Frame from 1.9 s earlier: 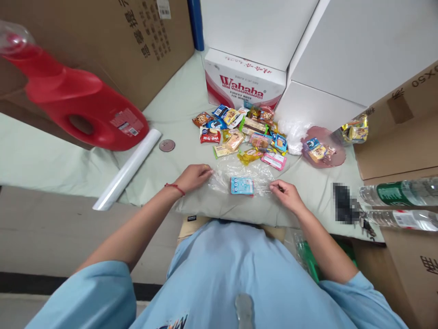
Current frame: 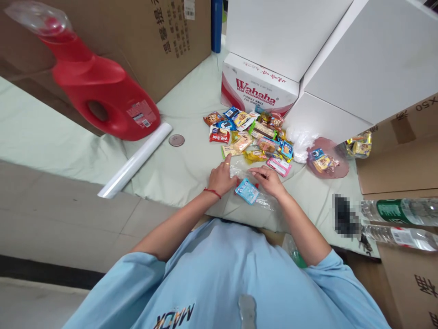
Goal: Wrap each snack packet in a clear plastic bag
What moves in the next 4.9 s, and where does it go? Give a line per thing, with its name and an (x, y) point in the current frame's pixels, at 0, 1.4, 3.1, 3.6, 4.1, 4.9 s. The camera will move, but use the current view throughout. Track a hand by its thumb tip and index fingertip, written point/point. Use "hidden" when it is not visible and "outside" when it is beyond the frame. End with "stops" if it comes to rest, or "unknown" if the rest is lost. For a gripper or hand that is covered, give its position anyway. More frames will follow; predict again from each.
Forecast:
light blue snack packet: (246, 191) (245, 188) (329, 159) (324, 158) stops
clear plastic wrap sheet: (252, 188) (251, 191) (332, 160) (326, 158) stops
clear plastic wrap sheet: hidden hidden hidden hidden (307, 145) (265, 205)
left hand: (236, 176)/(230, 158) (240, 199)/(251, 190) (218, 192)/(222, 189) (218, 192)/(222, 190) (218, 193)/(222, 190) (262, 212)/(264, 204)
right hand: (252, 173)/(247, 171) (263, 193)/(263, 194) (344, 152)/(346, 151) (339, 151)/(337, 151) (309, 147)/(311, 143) (259, 207)/(261, 202)

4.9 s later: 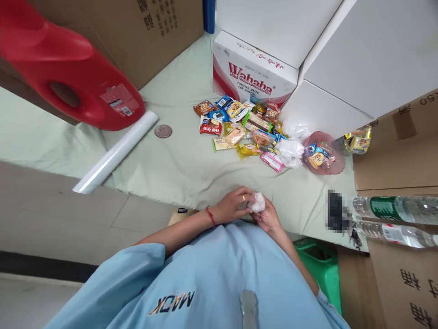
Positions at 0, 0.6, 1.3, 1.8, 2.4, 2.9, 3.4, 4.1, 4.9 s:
clear plastic wrap sheet: (257, 202) (255, 196) (250, 191) (245, 192) (246, 198) (251, 202) (256, 202) (247, 187) (250, 194)
left hand: (253, 209)/(256, 201) (249, 205)/(248, 202) (243, 193)/(242, 196) (242, 196)/(239, 200) (233, 195)/(233, 196) (237, 208)/(243, 203) (243, 217)/(249, 204) (244, 199)/(240, 202) (231, 187)/(229, 191)
right hand: (251, 204)/(253, 198) (250, 199)/(252, 197) (259, 195)/(262, 193) (254, 192)/(254, 197) (256, 194)/(260, 199) (260, 197)/(261, 201) (264, 195)/(263, 195) (249, 198)/(250, 201) (266, 188)/(267, 190)

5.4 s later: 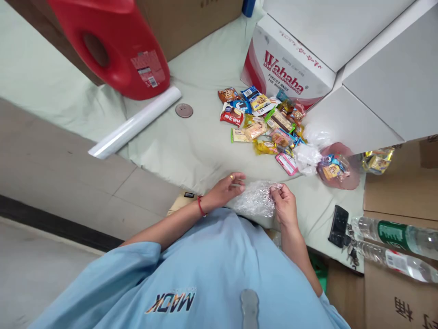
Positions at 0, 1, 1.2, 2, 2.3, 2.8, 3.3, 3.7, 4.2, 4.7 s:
clear plastic wrap sheet: (255, 198) (255, 184) (256, 185) (253, 190) (251, 183) (253, 186) (251, 187) (251, 184) (244, 179) (246, 180)
left hand: (244, 187)/(245, 180) (252, 191)/(248, 192) (250, 187)/(249, 195) (242, 182)/(242, 189) (226, 161)/(225, 169) (229, 156)/(226, 163) (231, 157)/(230, 163) (219, 163)/(215, 163) (248, 190)/(241, 186) (245, 183)/(241, 186)
right hand: (271, 186)/(272, 189) (252, 182)/(254, 189) (256, 181)/(253, 189) (267, 185)/(268, 191) (281, 193)/(282, 198) (291, 191)/(293, 195) (228, 197)/(227, 194) (244, 186)/(244, 190) (250, 185)/(249, 187) (253, 184)/(252, 186)

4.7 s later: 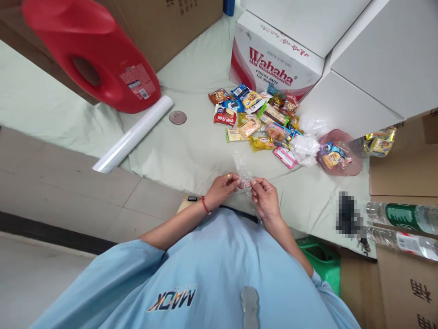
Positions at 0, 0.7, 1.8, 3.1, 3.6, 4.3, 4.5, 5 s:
clear plastic wrap sheet: (245, 178) (256, 174) (250, 185) (248, 189) (247, 181) (249, 172) (253, 172) (247, 175)
left hand: (243, 181)/(241, 184) (249, 183)/(246, 183) (246, 183)/(242, 176) (242, 179)/(243, 178) (220, 160)/(221, 165) (221, 162)/(225, 154) (235, 172)/(242, 163) (213, 191)/(215, 196)
right hand: (252, 181)/(252, 183) (252, 181)/(251, 183) (251, 184)/(253, 187) (248, 186)/(249, 186) (275, 179)/(276, 180) (277, 179)/(279, 181) (277, 178)/(279, 179) (282, 173)/(285, 175)

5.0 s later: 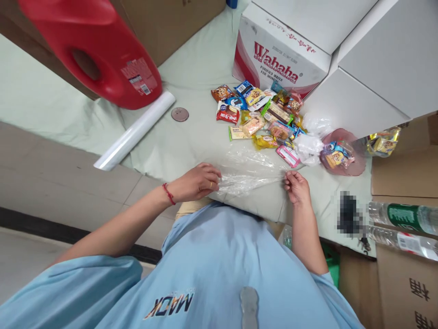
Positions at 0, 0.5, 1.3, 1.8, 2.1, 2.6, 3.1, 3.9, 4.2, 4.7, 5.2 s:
clear plastic wrap sheet: (250, 174) (248, 177) (255, 181) (256, 176) (252, 177) (257, 190) (262, 188) (249, 185) (254, 182) stops
left hand: (217, 190)/(218, 194) (222, 175)/(221, 178) (226, 190)/(233, 169) (222, 183)/(227, 172) (213, 181)/(224, 167) (231, 183)/(239, 186) (243, 164)/(245, 153) (241, 165)/(246, 157) (247, 167)/(249, 153) (244, 170)/(248, 159) (247, 170)/(248, 155)
right hand: (285, 173)/(288, 174) (285, 175)/(286, 170) (281, 213)/(275, 212) (261, 202)/(249, 198) (222, 207)/(211, 200) (217, 209)/(217, 201) (219, 210)/(211, 201) (262, 170)/(256, 159) (279, 155)/(274, 153) (273, 171)/(274, 163) (270, 145)/(267, 135)

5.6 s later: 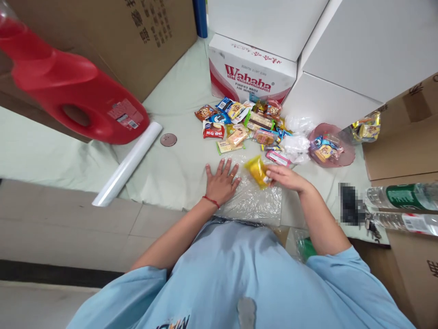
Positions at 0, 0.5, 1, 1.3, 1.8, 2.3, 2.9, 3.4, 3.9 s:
yellow snack packet: (258, 172) (247, 188) stops
light blue snack packet: (283, 135) (283, 135) (283, 135) (283, 135) (283, 135) (283, 135) (284, 136) (270, 165) (245, 186)
left hand: (239, 178)/(239, 165) (238, 178)/(239, 165) (237, 177)/(238, 164) (232, 176)/(232, 163) (226, 180)/(228, 167) stops
right hand: (265, 169)/(256, 167) (248, 197)/(244, 181) (249, 191)/(242, 177) (248, 193)/(240, 180) (250, 185)/(248, 167) (288, 148)/(288, 142) (289, 131)/(288, 133) (279, 157)/(276, 158) (252, 177)/(248, 173)

